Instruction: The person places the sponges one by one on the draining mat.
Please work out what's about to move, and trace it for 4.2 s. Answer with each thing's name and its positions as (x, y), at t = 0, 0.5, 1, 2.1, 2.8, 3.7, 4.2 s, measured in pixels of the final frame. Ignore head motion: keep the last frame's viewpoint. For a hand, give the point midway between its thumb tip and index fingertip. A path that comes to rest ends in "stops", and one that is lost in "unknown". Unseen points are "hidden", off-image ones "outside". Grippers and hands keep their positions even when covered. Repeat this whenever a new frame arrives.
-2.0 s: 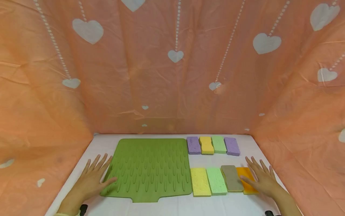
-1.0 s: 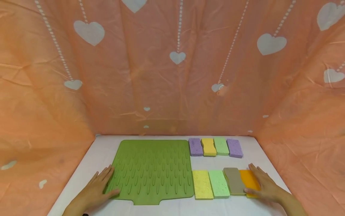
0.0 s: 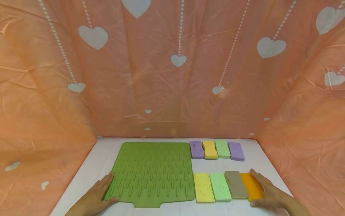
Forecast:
orange sponge: (252, 187) (252, 186) (255, 182) (230, 169) (209, 162) (185, 155) (175, 154)
right hand: (249, 187) (250, 188) (254, 184) (227, 171) (206, 164) (182, 156) (172, 154)

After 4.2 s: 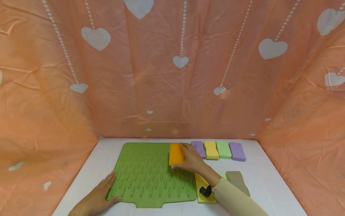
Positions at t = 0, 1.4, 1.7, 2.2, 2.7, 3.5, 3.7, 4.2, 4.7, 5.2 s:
orange sponge: (177, 154) (153, 155) (150, 155) (145, 155) (143, 154) (138, 152) stops
right hand: (174, 155) (150, 154) (147, 154) (143, 154) (141, 153) (137, 151) stops

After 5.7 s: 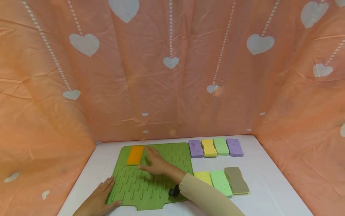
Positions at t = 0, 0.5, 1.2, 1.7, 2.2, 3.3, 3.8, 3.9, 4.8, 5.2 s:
right hand: (139, 156) (153, 159) (171, 160) (187, 162) (201, 163) (225, 170) (233, 177) (234, 178) (235, 181) (235, 178)

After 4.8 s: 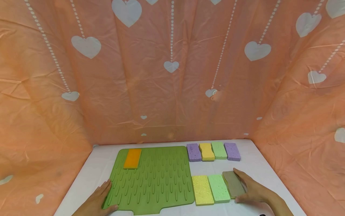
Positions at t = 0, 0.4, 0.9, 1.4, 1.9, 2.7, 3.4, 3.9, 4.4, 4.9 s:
gray-topped yellow sponge: (234, 184) (235, 182) (230, 175) (217, 172) (209, 169) (194, 167) (181, 164) (174, 160) (168, 158) (162, 156)
right hand: (233, 185) (233, 182) (228, 175) (216, 172) (207, 170) (192, 167) (179, 164) (172, 161) (166, 158) (160, 156)

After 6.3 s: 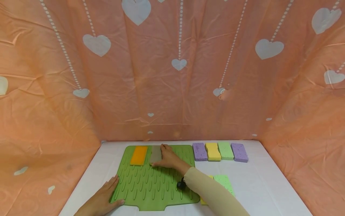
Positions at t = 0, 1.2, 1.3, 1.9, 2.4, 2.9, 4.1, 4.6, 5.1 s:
right hand: (155, 154) (153, 154) (154, 154) (164, 152) (172, 151) (181, 153) (203, 152) (211, 151) (220, 152)

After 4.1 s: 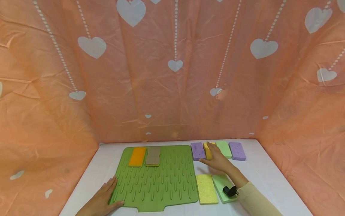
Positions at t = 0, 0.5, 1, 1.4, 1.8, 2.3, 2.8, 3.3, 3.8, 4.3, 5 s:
purple sponge: (237, 151) (237, 151) (237, 151) (237, 151) (237, 151) (237, 151) (237, 151) (236, 151) (237, 151) (239, 150) (231, 147)
right hand: (202, 151) (209, 151) (218, 152) (225, 151) (231, 150) (235, 150) (235, 152) (235, 152) (236, 152) (238, 151) (230, 148)

